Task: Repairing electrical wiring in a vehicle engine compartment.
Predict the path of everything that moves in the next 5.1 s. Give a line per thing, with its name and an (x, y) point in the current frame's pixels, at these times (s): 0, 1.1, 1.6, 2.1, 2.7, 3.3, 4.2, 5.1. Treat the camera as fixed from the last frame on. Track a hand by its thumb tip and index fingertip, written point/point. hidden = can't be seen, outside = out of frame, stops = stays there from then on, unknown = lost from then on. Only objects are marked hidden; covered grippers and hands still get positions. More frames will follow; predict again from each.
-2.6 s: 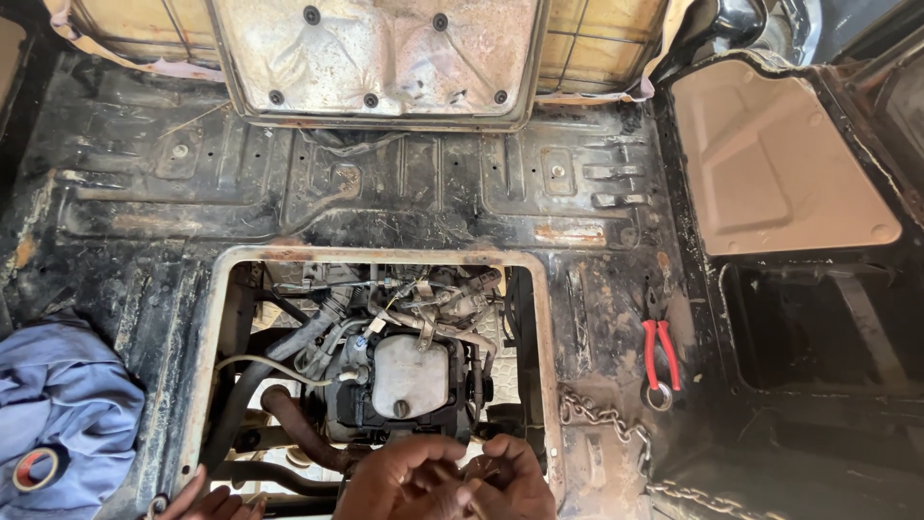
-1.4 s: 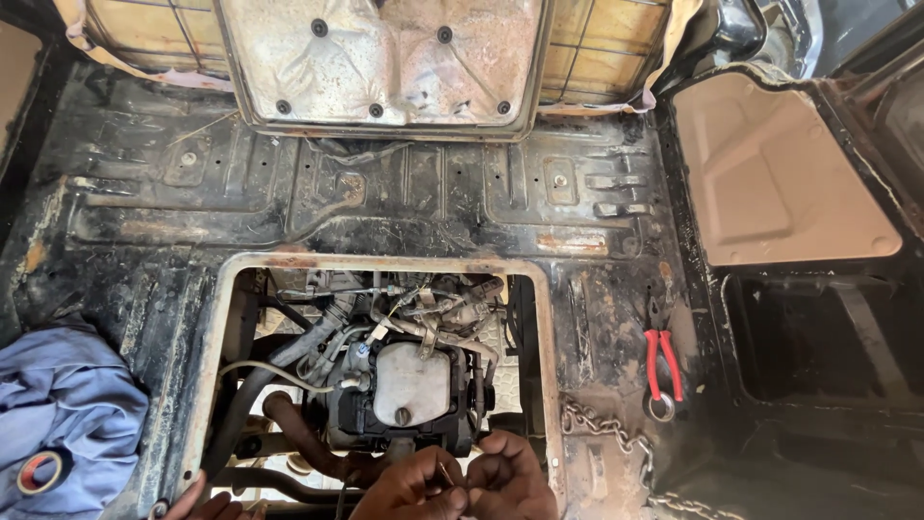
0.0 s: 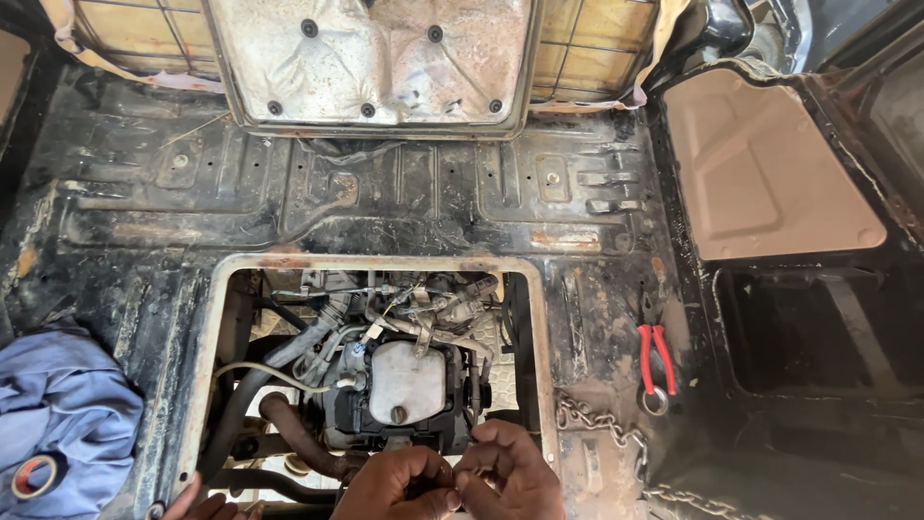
short thin copper wire: (452, 488) (452, 491) (447, 489) (451, 488) (448, 498) (442, 487) (433, 490) (428, 477)
left hand: (456, 494)/(445, 496) (453, 500)/(447, 497) (437, 482)/(432, 489) (444, 481)/(439, 493) (455, 499)/(440, 502) (454, 486)/(441, 493) (448, 507)/(437, 481) (433, 494)/(423, 461)
right hand: (468, 477)/(483, 433) (467, 506)/(471, 492) (489, 503)/(486, 475) (458, 511)/(462, 498) outside/(462, 504) (453, 514)/(465, 498) (469, 514)/(461, 517) (464, 498)/(466, 490)

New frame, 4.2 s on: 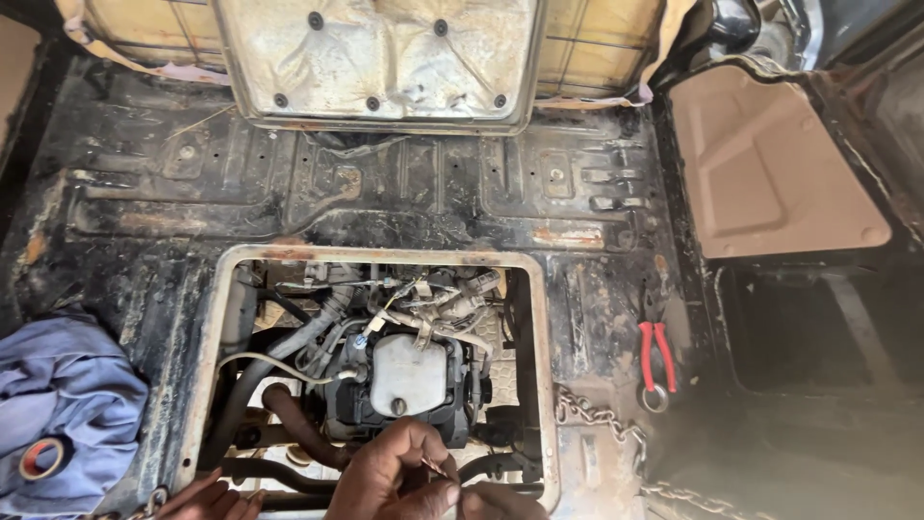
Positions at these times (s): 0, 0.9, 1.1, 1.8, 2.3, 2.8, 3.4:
short thin copper wire: (437, 471) (433, 458) (436, 463) (440, 456) (449, 456) (448, 465) (476, 467)
left hand: (452, 484)/(442, 459) (438, 472)/(428, 441) (441, 472)/(428, 432) (443, 469)/(431, 433) (440, 459)/(428, 443) (461, 487)/(453, 454) (465, 475)/(473, 481)
right hand: (472, 497)/(464, 500) (468, 480)/(470, 472) (457, 489)/(474, 468) (467, 492)/(466, 507) (482, 484)/(489, 469) (467, 484)/(467, 464) (490, 466)/(493, 454)

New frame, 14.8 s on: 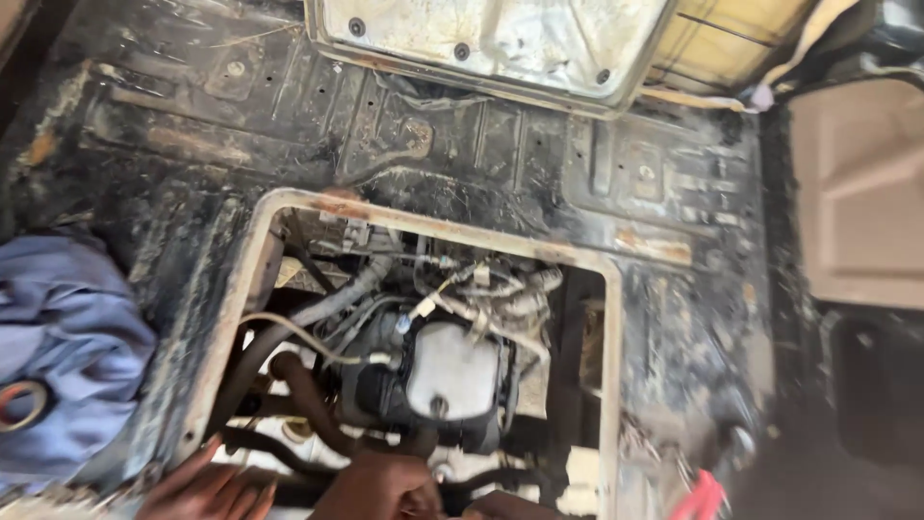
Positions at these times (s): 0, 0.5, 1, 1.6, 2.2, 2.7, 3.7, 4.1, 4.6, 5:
short thin copper wire: hidden (458, 277) (484, 262) hidden hidden hidden hidden hidden hidden hidden
wiring harness with plastic connectors: (455, 280) (474, 267) (485, 267) (492, 269) (498, 270) (496, 268) (497, 272) stops
left hand: (326, 507)/(332, 493) (453, 280)/(451, 286) (476, 264)/(475, 264) (495, 263)/(493, 266) (488, 272)/(492, 274) (492, 272)/(492, 276) (491, 268)/(494, 270) (498, 275)/(497, 270) stops

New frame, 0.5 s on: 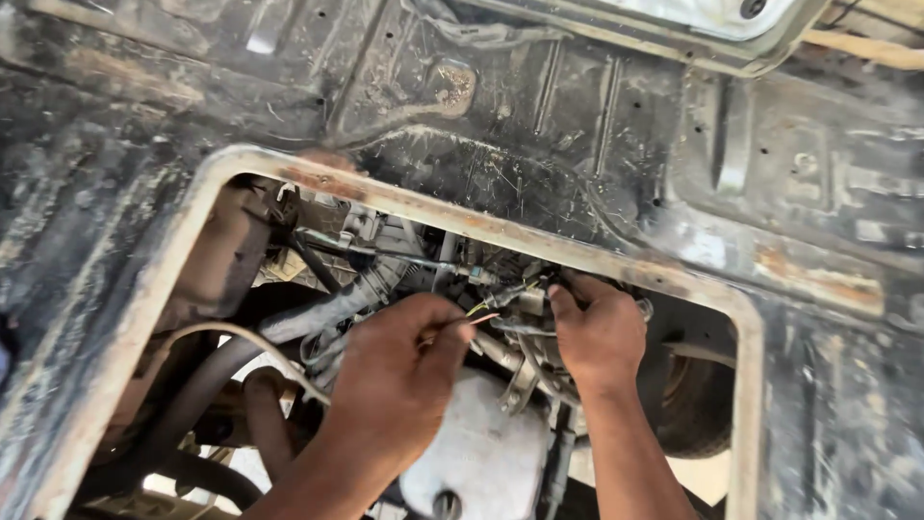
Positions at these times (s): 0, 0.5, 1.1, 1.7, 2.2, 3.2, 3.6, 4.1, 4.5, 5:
short thin copper wire: (474, 321) (521, 290) hidden hidden hidden hidden hidden hidden hidden hidden
wiring harness with plastic connectors: (505, 295) (523, 299) (534, 303) (546, 307) (542, 301) (542, 304) stops
left hand: (463, 327)/(461, 335) (508, 292)/(507, 292) (540, 292)/(536, 294) (528, 304)/(533, 306) (534, 304)/(534, 310) (533, 297)/(537, 299) (544, 312)/(543, 301) (543, 317)/(546, 298) (549, 316)/(549, 297) (554, 304)/(551, 300)
right hand: (560, 286)/(574, 276) (540, 305)/(542, 302) (545, 302)/(547, 303) (564, 305)/(560, 292) (559, 296)/(559, 291) (561, 299)/(560, 303) (559, 316)/(549, 310) (571, 328)/(560, 322) (575, 324)/(568, 308) (566, 317)/(555, 307)

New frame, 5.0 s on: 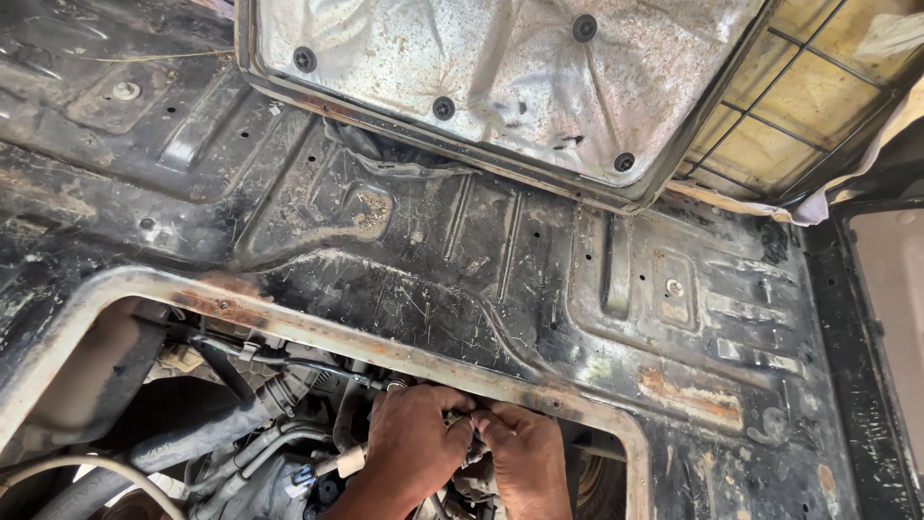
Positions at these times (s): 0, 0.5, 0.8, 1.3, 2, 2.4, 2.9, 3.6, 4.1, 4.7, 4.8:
short thin copper wire: hidden hidden hidden hidden hidden hidden hidden (482, 411) (488, 405) (500, 407) (490, 408)
wiring harness with plastic connectors: (461, 419) (469, 417) (470, 419) (472, 421) hidden hidden hidden (469, 424) (462, 439) (473, 439) (466, 440)
left hand: (468, 414)/(467, 409) (468, 407)/(459, 415) (468, 403)/(457, 406) (461, 415)/(455, 412) (458, 437)/(467, 422) (461, 414)/(466, 408) (468, 408)/(467, 401) (457, 419)/(462, 398) (475, 399)/(471, 404) (497, 401)/(464, 399) (498, 403)/(465, 397)
right hand: (482, 423)/(474, 412) (477, 417)/(482, 410) (480, 414)/(483, 410) (488, 414)/(493, 407) (482, 408)/(487, 401) (481, 408)/(485, 404) (480, 412)/(480, 400) (495, 416)/(497, 402) (492, 420)/(482, 414) (501, 411)/(496, 407) (502, 411)/(501, 402)

